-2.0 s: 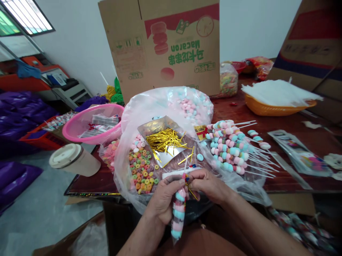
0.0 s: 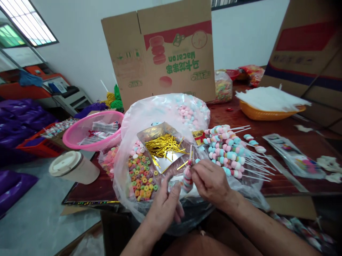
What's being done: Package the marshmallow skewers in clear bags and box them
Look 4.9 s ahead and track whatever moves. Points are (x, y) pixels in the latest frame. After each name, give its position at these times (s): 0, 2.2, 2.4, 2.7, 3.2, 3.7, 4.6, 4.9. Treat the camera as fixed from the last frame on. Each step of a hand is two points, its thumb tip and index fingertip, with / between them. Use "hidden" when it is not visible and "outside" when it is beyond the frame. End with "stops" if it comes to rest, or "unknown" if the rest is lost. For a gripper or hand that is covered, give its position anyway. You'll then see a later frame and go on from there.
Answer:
pastel marshmallow skewer: hidden hidden hidden hidden hidden (229, 162) (227, 167) (220, 172)
clear printed candy bag: hidden (195, 178) (192, 178) (188, 176) (190, 174) (197, 169) (194, 174) (193, 175)
left hand: (179, 181)/(178, 174) (191, 181)/(186, 172) (184, 173)/(185, 174) (182, 171)/(183, 171) (181, 169)/(187, 170) (194, 176)/(194, 180) (183, 174)/(188, 174) (183, 172)/(188, 172)

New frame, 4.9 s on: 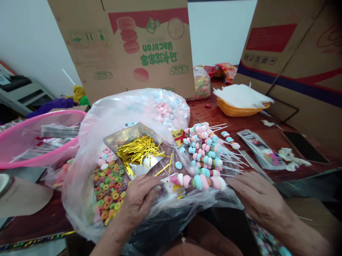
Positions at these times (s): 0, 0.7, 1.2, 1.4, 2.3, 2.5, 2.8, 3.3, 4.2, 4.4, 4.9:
pastel marshmallow skewer: (198, 182) (186, 198) (176, 195) (173, 194) (157, 204) (156, 203) (156, 201) (152, 203) hidden hidden hidden
clear printed candy bag: (169, 190) (179, 198) (176, 194) (175, 192) (158, 201) (158, 199) (158, 199) (159, 197) hidden hidden hidden
left hand: (157, 188)/(163, 186) (192, 222)/(183, 202) (197, 216)/(199, 184) (185, 220)/(179, 165) (158, 205)/(159, 201) (157, 202)/(158, 199) (154, 199)/(157, 199) (162, 204)/(160, 200) (159, 201)/(164, 210) (161, 211)/(163, 218) (139, 223)/(149, 211)
right hand: (239, 189)/(224, 185) (213, 194)/(204, 200) (194, 203)/(195, 212) (193, 197)/(191, 204) (163, 200)/(160, 205) (160, 199)/(159, 200) (157, 205)/(154, 199) (184, 185)/(187, 187) (162, 213)/(146, 210) (168, 207)/(166, 210) (151, 208)/(157, 228)

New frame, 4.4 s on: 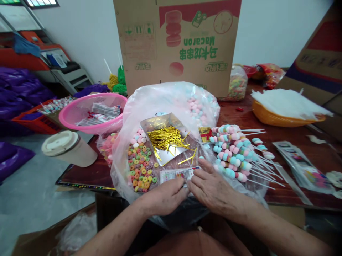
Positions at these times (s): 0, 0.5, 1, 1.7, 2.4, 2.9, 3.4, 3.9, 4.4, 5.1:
pastel marshmallow skewer: hidden hidden (150, 188) (167, 192) (172, 213) (182, 174) (183, 165) (289, 200) hidden hidden
clear printed candy bag: hidden hidden (150, 188) (167, 192) (172, 213) (182, 174) (183, 165) (289, 200) hidden hidden
gold twist tie: hidden hidden (185, 138) (170, 167) (182, 185) (177, 196) hidden hidden hidden hidden
clear printed candy bag: hidden (187, 175) (187, 175) (187, 175) (187, 175) (187, 175) (187, 175) (187, 175) (187, 166) (189, 171)
left hand: (189, 188)/(188, 196) (171, 192)/(178, 186) (156, 166)/(156, 168) (174, 169)/(175, 172) (180, 188)/(180, 171) (159, 161)/(177, 161) (185, 183)/(188, 180) (200, 184)/(200, 187) (194, 156)/(195, 158) (195, 168)/(193, 169)
right hand: (193, 189)/(189, 191) (180, 184)/(184, 201) (189, 148)/(186, 151) (172, 168)/(180, 177) (178, 189)/(183, 201) (191, 191)/(184, 196) (180, 191)/(187, 204) (262, 203)/(256, 201) unknown

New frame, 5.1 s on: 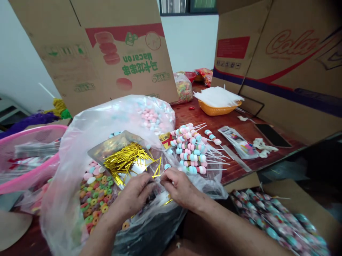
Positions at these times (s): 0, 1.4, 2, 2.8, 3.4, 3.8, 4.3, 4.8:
pastel marshmallow skewer: (192, 170) (192, 173) (191, 180) (177, 195) (169, 200) (164, 197) (149, 205) (144, 238)
clear printed candy bag: (159, 188) (161, 193) (161, 193) (174, 197) (171, 199) (168, 194) (154, 202) (147, 223)
left hand: (156, 186)/(156, 187) (152, 190)/(153, 201) (153, 190)/(152, 206) (188, 215)/(180, 200) (172, 213)/(165, 203) (178, 205)/(170, 197) (157, 210)/(159, 183) (153, 207)/(159, 211)
right hand: (163, 183)/(163, 188) (222, 173)/(211, 171) (220, 181)/(209, 179) (203, 191)/(198, 197) (199, 193)/(196, 200) (193, 191)/(190, 198) (176, 192)/(177, 198) (161, 195)/(159, 188)

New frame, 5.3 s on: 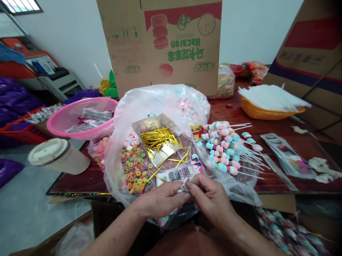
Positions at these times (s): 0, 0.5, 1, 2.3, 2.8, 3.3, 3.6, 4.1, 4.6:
pastel marshmallow skewer: (169, 211) (160, 207) (153, 203) (165, 192) (167, 201) (182, 174) (172, 161) (294, 208) hidden
clear printed candy bag: (170, 210) (161, 206) (153, 203) (165, 192) (167, 201) (182, 174) (172, 161) (294, 208) hidden
gold twist tie: hidden hidden (181, 149) (163, 167) (174, 172) (175, 180) (176, 184) hidden hidden
left hand: (192, 194)/(191, 206) (182, 213)/(181, 217) (162, 177)/(163, 183) (169, 170)/(168, 181) (175, 172)/(166, 162) (158, 171)/(169, 177) (180, 175)/(189, 176) (183, 174)/(184, 178) (172, 155)/(164, 155)
right hand: (187, 183)/(191, 194) (188, 212)/(187, 217) (179, 158)/(179, 163) (170, 172)/(171, 171) (180, 174)/(180, 184) (182, 170)/(186, 181) (176, 178)/(182, 193) (250, 203)/(243, 201) unknown

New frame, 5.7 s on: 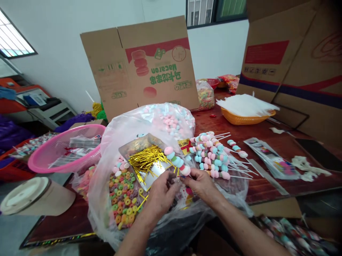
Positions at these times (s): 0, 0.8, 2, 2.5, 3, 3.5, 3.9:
pastel marshmallow skewer: (177, 161) (203, 175) hidden (189, 196) (188, 204) stops
clear printed candy bag: (174, 183) (173, 179) (182, 191) (180, 197) (182, 201) (190, 203) (189, 201)
left hand: (178, 182)/(177, 181) (173, 178)/(177, 177) (193, 217)/(186, 176) (191, 220)/(186, 207) (191, 213)/(186, 203) (200, 218)/(190, 204) (205, 221)/(200, 195)
right hand: (179, 178)/(180, 181) (228, 181)/(217, 176) unknown

